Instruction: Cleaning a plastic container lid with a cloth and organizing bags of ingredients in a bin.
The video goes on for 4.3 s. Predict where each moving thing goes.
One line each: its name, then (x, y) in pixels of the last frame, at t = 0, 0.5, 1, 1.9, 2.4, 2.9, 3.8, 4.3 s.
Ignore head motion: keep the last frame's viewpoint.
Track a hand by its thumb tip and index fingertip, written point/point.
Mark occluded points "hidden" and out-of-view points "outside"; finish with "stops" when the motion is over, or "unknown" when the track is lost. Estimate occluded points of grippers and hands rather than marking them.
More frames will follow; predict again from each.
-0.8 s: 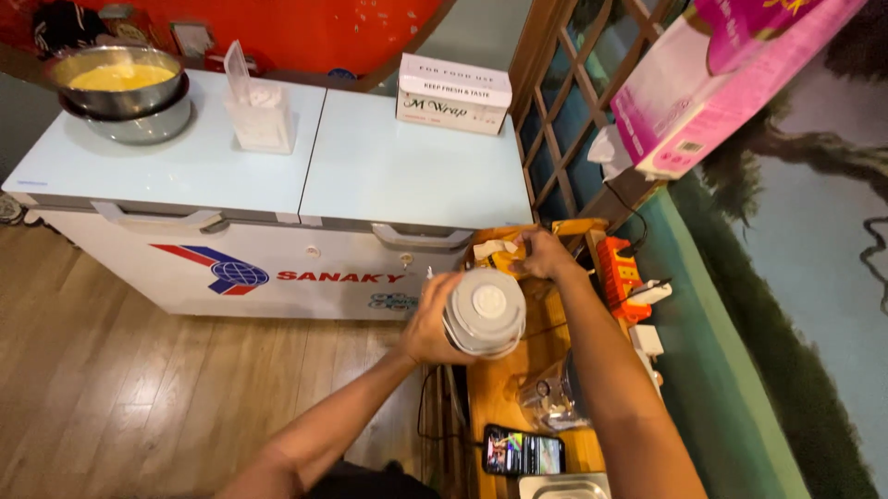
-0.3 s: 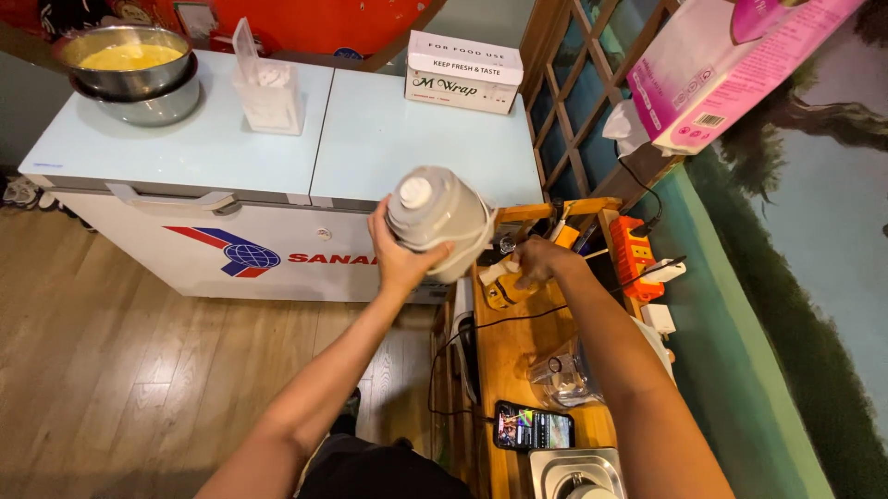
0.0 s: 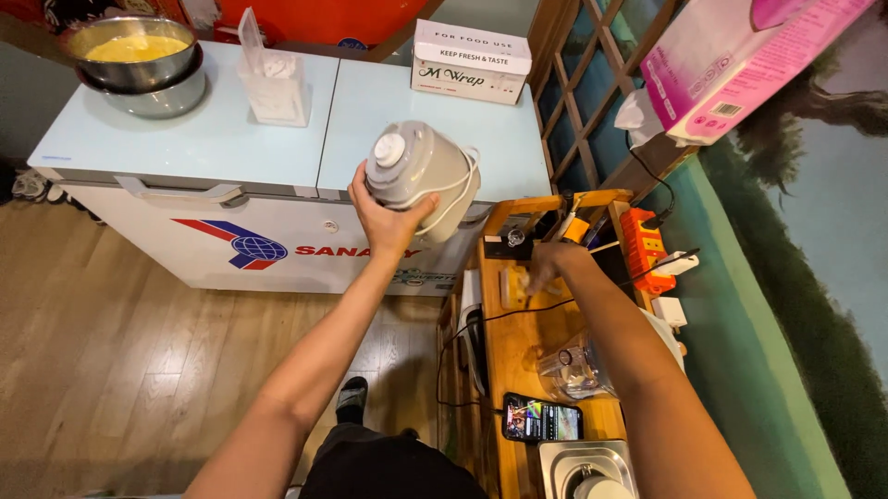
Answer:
gray blender base with white cord: (422, 180) (418, 168) (376, 145) (376, 146) (375, 149) (363, 131) stops
left hand: (434, 196)/(363, 161) (410, 167)/(374, 162) (393, 152)/(334, 117) (364, 163)/(335, 136) (342, 147)/(346, 156) (348, 127)/(343, 129) (297, 90)/(296, 86) (306, 22)/(313, 26)
right hand: (529, 291)/(536, 277) (464, 210)/(466, 201) (406, 153)/(397, 170) (410, 157)/(411, 158) (406, 143)/(403, 152) (379, 63)/(387, 60) (431, 94)/(448, 93) (511, 71)/(515, 69)

